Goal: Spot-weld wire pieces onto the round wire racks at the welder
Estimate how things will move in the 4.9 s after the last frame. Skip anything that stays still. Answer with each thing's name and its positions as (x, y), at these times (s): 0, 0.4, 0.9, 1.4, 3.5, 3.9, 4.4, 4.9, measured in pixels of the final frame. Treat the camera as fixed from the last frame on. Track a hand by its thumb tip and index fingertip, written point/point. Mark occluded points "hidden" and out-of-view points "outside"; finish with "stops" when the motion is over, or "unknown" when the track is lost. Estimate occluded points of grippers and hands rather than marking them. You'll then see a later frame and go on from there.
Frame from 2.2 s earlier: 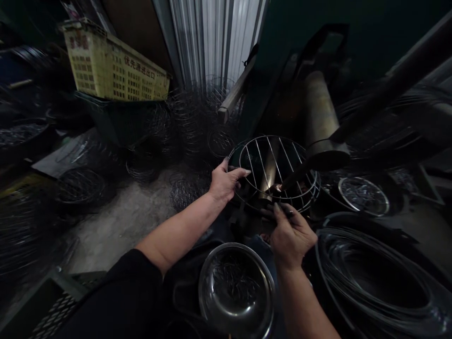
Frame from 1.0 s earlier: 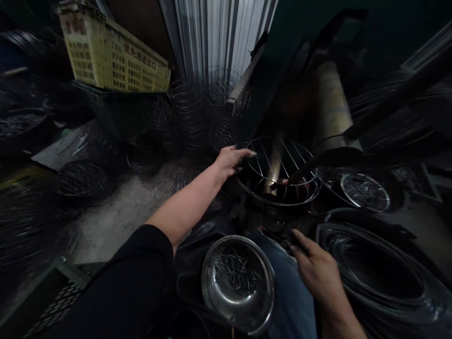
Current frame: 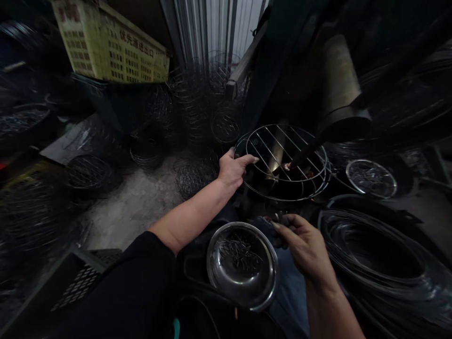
round wire rack: (282, 163) (281, 161) (281, 157) (282, 156) (284, 154) (277, 156) stops
short wire piece: (268, 219) (285, 192) (275, 180) (281, 176) (283, 177) hidden hidden hidden
short wire piece: hidden hidden hidden hidden hidden (281, 187) (280, 174) (281, 173)
left hand: (261, 157)/(244, 152) (259, 159)/(245, 153) (260, 157)/(247, 149) (260, 155)/(247, 147) (258, 136)/(250, 129) (251, 148)/(242, 143) (257, 153)/(242, 149) (256, 150)/(244, 145)
right hand: (271, 221)/(276, 223) (286, 197)/(288, 193) (274, 187)/(273, 184) (282, 183)/(283, 183) (279, 182)/(281, 181) (286, 190)/(289, 187) (280, 178)/(279, 178) (282, 178)/(283, 180)

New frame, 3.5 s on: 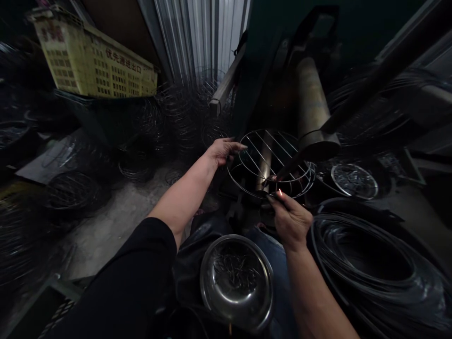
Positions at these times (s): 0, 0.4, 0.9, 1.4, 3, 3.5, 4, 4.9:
round wire rack: (271, 166) (265, 169) (266, 168) (267, 167) hidden (267, 170) (269, 171) (264, 172)
short wire piece: hidden (270, 200) (269, 187) (270, 185) hidden hidden hidden hidden
short wire piece: hidden hidden hidden hidden hidden hidden (270, 255) (268, 194)
left hand: (246, 149)/(238, 142) (239, 162)/(230, 157) (245, 167)/(230, 164) (244, 164)/(233, 159) unknown
right hand: (269, 194)/(271, 192) (275, 204)/(279, 200) (269, 191)/(268, 190) (271, 191)/(273, 192) (270, 207)/(274, 201) (235, 267)/(229, 267) (273, 264)/(272, 258) (270, 199)/(274, 199)

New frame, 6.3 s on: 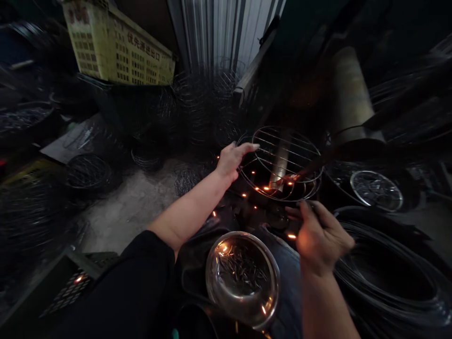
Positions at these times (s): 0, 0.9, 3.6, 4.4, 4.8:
round wire rack: (282, 163) (283, 166) (286, 172) (283, 160) (284, 160)
left hand: (262, 145)/(250, 142) (263, 161)/(249, 153) (262, 169)/(245, 164) (259, 161)/(244, 156) (259, 158)/(246, 153)
right hand: (298, 201)/(297, 201) (285, 191)/(284, 191) unknown

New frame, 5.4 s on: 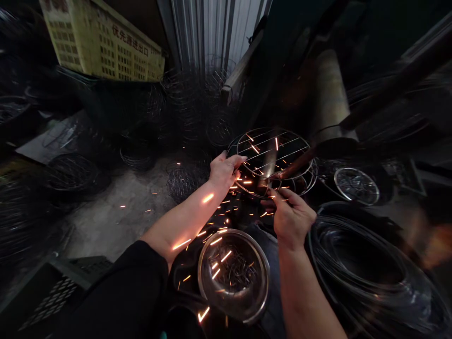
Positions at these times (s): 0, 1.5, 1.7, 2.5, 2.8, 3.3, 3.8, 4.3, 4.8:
round wire rack: (273, 164) (273, 166) (275, 161) (258, 169) (263, 172) (266, 161) (270, 159) (270, 162) (273, 162)
short wire piece: hidden hidden hidden hidden (275, 211) (273, 187) (276, 183) (272, 186) hidden
left hand: (247, 157)/(236, 154) (251, 152)/(240, 150) (250, 130)/(242, 135) (232, 168)/(221, 162) (241, 175)/(225, 167) (243, 165)/(229, 157) (246, 160)/(234, 152) (247, 158)/(234, 152) (251, 152)/(240, 152)
right hand: (273, 190)/(271, 190) (274, 189)/(277, 189) (279, 203)/(285, 197) (236, 263)/(229, 260) (276, 214)/(275, 208) (275, 191)/(278, 192) (277, 186)/(280, 186) (273, 192)/(276, 190) (281, 201)/(283, 195)

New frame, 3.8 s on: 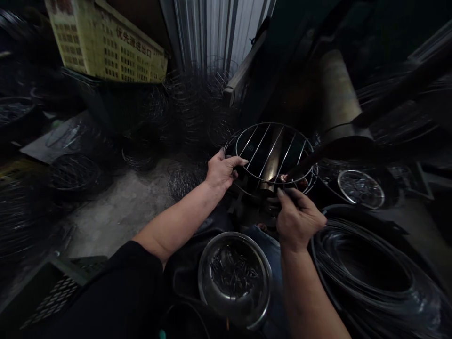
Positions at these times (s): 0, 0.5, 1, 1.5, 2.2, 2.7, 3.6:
round wire rack: (271, 161) (272, 164) (274, 164) (269, 163) (276, 173) (275, 172) (272, 160)
short wire piece: hidden hidden hidden hidden hidden (308, 281) (275, 188)
left hand: (247, 161)/(235, 153) (248, 159)/(235, 154) (252, 153)/(241, 153) (240, 153)/(230, 151) (248, 167)/(237, 158) (245, 167)/(233, 162) (246, 157)/(235, 150)
right hand: (279, 188)/(282, 189) (274, 195)/(278, 192) (282, 203)/(285, 197) (228, 272)/(223, 273) (303, 271)/(298, 273) (304, 289)/(311, 277) (275, 191)/(279, 191)

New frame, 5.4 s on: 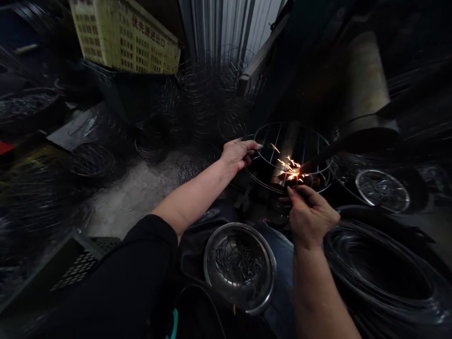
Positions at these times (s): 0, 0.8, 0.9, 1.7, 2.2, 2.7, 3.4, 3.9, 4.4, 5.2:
round wire rack: (290, 158) (286, 159) (285, 159) (280, 156) (286, 154) (290, 153) (292, 156) (284, 155) (289, 160) (291, 152)
short wire piece: hidden hidden hidden (284, 180) (286, 183) (293, 178) hidden hidden hidden hidden
short wire piece: hidden hidden hidden hidden hidden hidden hidden hidden (294, 194) (292, 179)
right hand: (289, 185)/(293, 185) (240, 258)/(232, 259) (240, 257)/(233, 254) (285, 185)/(285, 184) (287, 187)/(289, 188) (293, 180)/(295, 181) (279, 208)/(277, 204) (244, 254)/(236, 250) (293, 198)/(294, 196) (293, 181)/(294, 183)

